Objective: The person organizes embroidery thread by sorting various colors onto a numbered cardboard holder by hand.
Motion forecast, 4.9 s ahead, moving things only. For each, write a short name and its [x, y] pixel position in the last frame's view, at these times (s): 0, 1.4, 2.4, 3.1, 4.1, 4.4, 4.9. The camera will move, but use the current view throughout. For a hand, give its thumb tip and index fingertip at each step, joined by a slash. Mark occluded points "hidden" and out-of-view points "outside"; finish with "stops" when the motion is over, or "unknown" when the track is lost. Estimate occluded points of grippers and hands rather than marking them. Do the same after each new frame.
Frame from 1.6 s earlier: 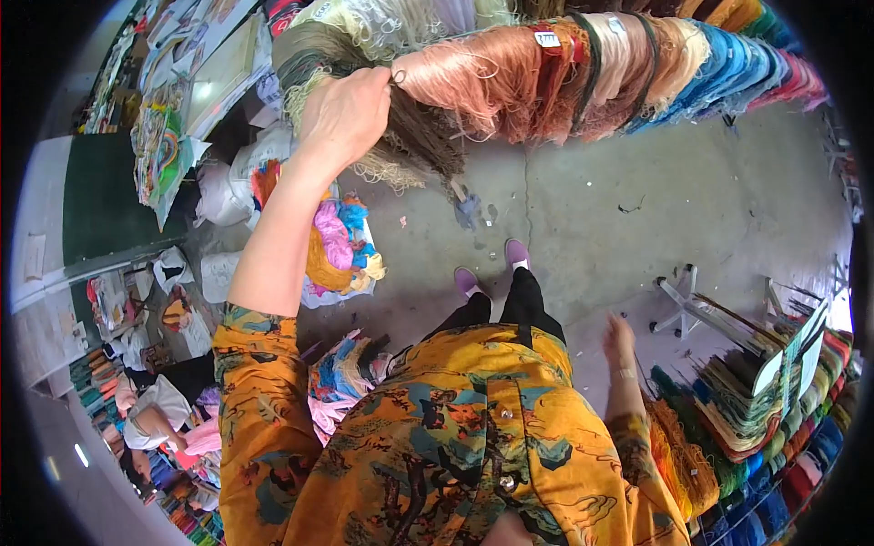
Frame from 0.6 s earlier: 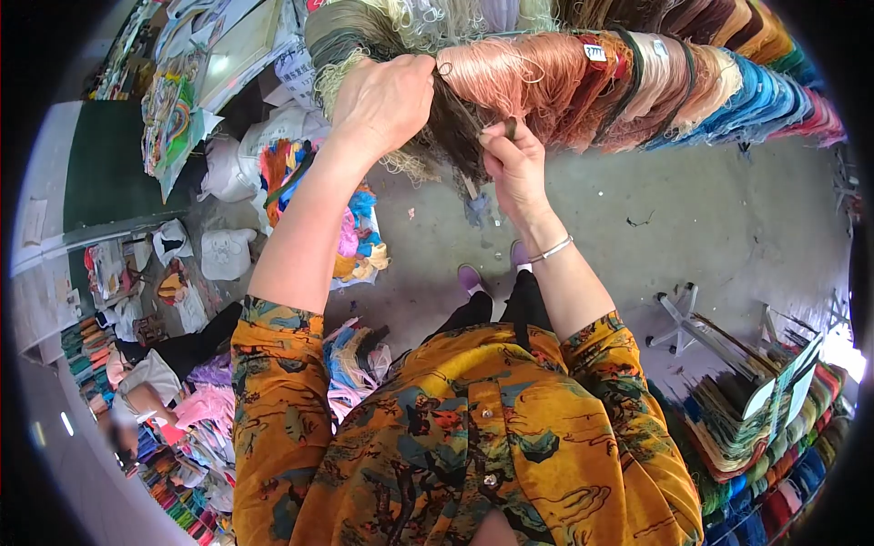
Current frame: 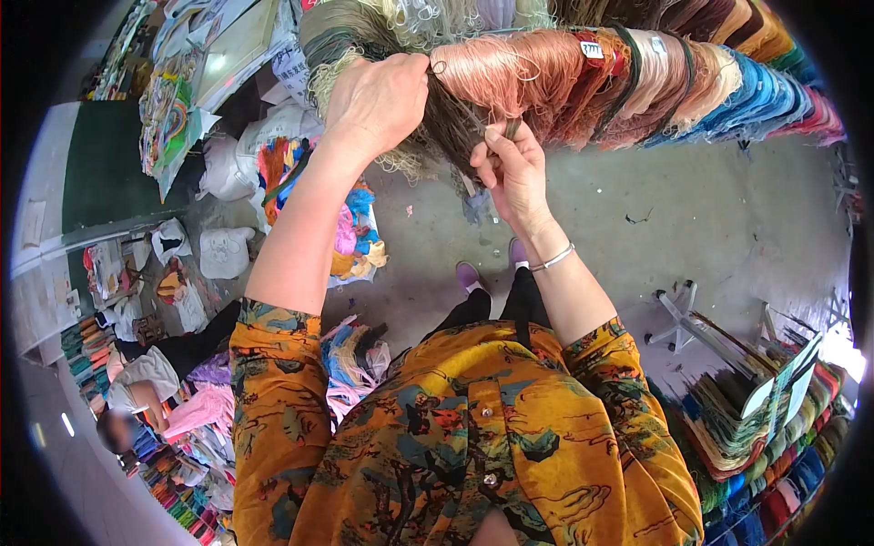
olive-brown thread bunch: [508, 130] [622, 341] [428, 225] [351, 73] [345, 73] [352, 71] [364, 66]
left hand: [421, 74]/[415, 69] [424, 74]/[415, 73] [368, 232]/[402, 192] [418, 87]/[421, 59] [418, 82]/[423, 58] [419, 83]/[423, 58] [425, 79]/[424, 65]
right hand: [492, 130]/[492, 132] [642, 400]/[644, 405] [477, 183]/[473, 172] [478, 135]/[479, 135] [456, 119]/[456, 112] [498, 137]/[499, 141] [628, 336]/[625, 335]

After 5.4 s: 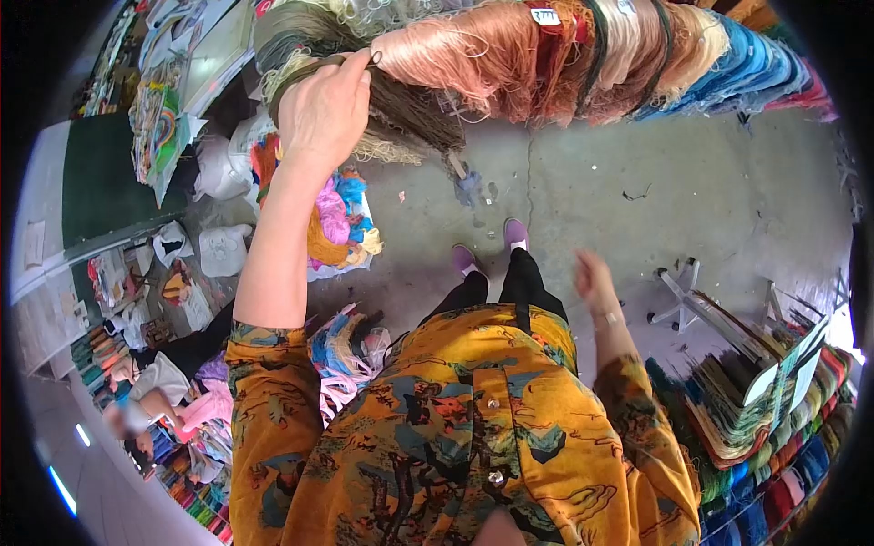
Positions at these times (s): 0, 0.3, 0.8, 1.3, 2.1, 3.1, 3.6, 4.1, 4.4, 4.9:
right hand: [580, 252]/[582, 258] [415, 108]/[418, 96] [439, 125]/[444, 120] [465, 121]/[467, 118] [449, 132]/[447, 128] [497, 151]/[504, 149] [533, 179]/[532, 165] [494, 167]/[491, 148] [479, 165]/[479, 153] [576, 172]/[581, 174]

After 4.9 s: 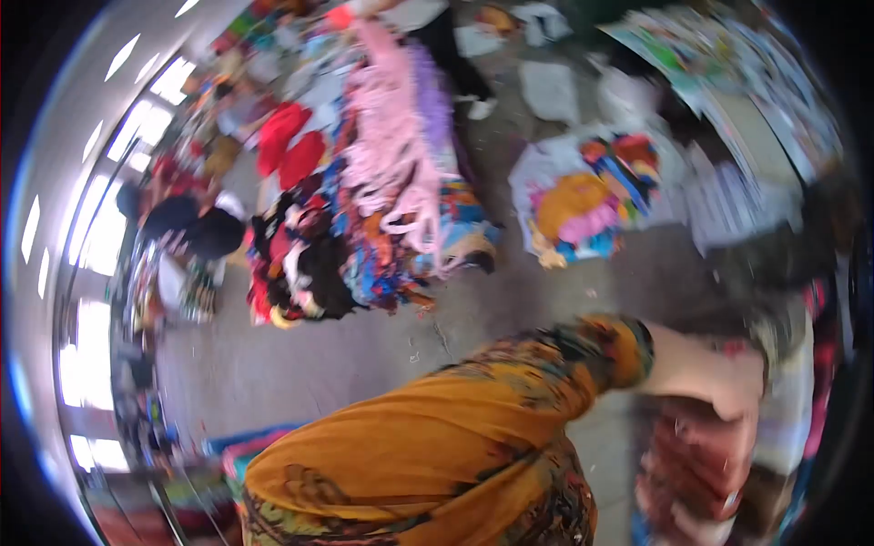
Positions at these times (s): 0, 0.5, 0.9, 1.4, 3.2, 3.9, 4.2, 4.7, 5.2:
olive-brown thread bunch: hidden [761, 352] [765, 358] [766, 361] [775, 374] outside outside outside outside
olive-brown thread bunch: hidden hidden hidden [696, 435] hidden outside outside outside outside
left hand: [733, 408]/[732, 406] [746, 402]/[749, 398] [746, 405]/[754, 400] [746, 405]/[754, 402] [755, 411]/[767, 408] outside outside outside outside
right hand: [625, 485]/[622, 488] [562, 499]/[556, 506] [706, 412]/[711, 415] [695, 429]/[695, 430] [460, 541]/[453, 539] outside outside outside outside

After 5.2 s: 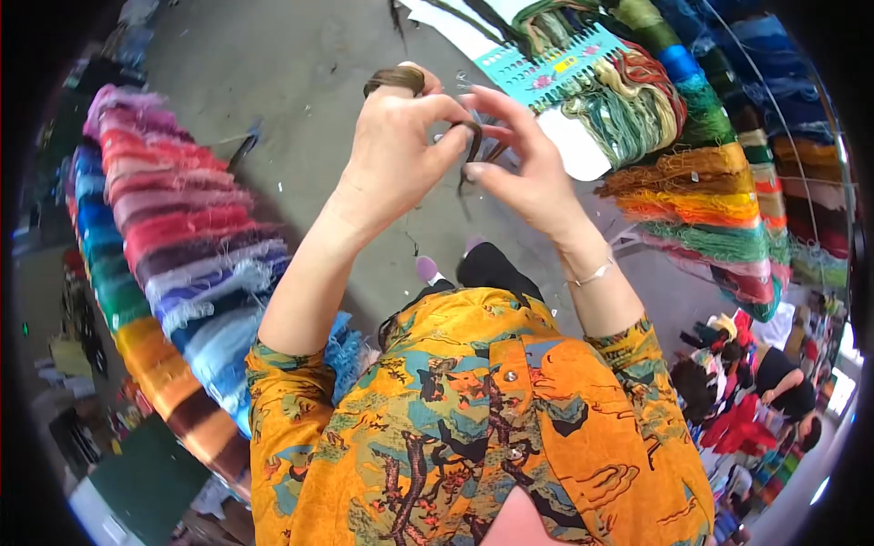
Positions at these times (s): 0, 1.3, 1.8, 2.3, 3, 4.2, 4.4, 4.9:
olive-brown thread bunch: [395, 79] hidden hidden hidden hidden outside outside [443, 21]
olive-brown thread bunch: [472, 136] [527, 62] [522, 66] [524, 63] [507, 54] [457, 6] [456, 13] [484, 39]
teal thread holder card: [557, 68] [557, 68] [569, 63] [568, 59] [568, 54] [568, 46] [567, 45] [567, 39]
left hand: [461, 131]/[459, 119] [520, 63]/[509, 64] [515, 57]/[516, 59] [519, 55]/[515, 58] [507, 37]/[503, 47] outside outside [465, 30]/[471, 24]
right hand: [476, 163]/[479, 91] [542, 48]/[540, 51] [534, 62]/[535, 65] [530, 61]/[534, 62] [520, 54]/[530, 60] [524, 48]/[533, 56] [521, 61]/[526, 57] [526, 50]/[528, 51]

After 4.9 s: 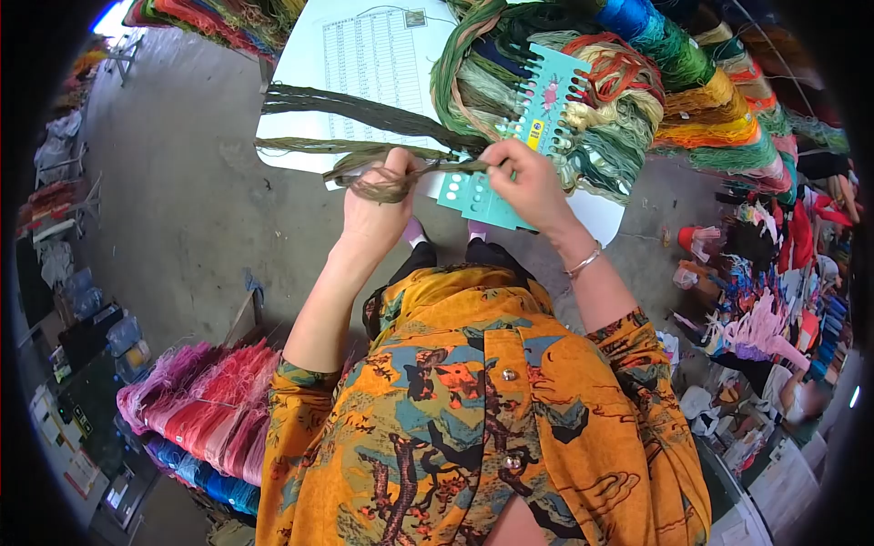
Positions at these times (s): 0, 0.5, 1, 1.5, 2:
olive-brown thread bunch: [376, 187] [303, 146] [268, 234] [343, 243] [451, 180]
olive-brown thread bunch: [430, 168] [399, 164] [381, 178] stops
teal thread holder card: [535, 134] [535, 134] [531, 135] [520, 148] [520, 148]
left hand: [405, 178]/[405, 167] [345, 150]/[345, 154] [247, 254]/[238, 252] [335, 247]/[358, 238] [392, 225]/[406, 232]
right hand: [493, 167]/[495, 167] [487, 180]/[487, 165] [480, 182]/[483, 166] [397, 230]/[377, 198] [526, 160]/[501, 143]

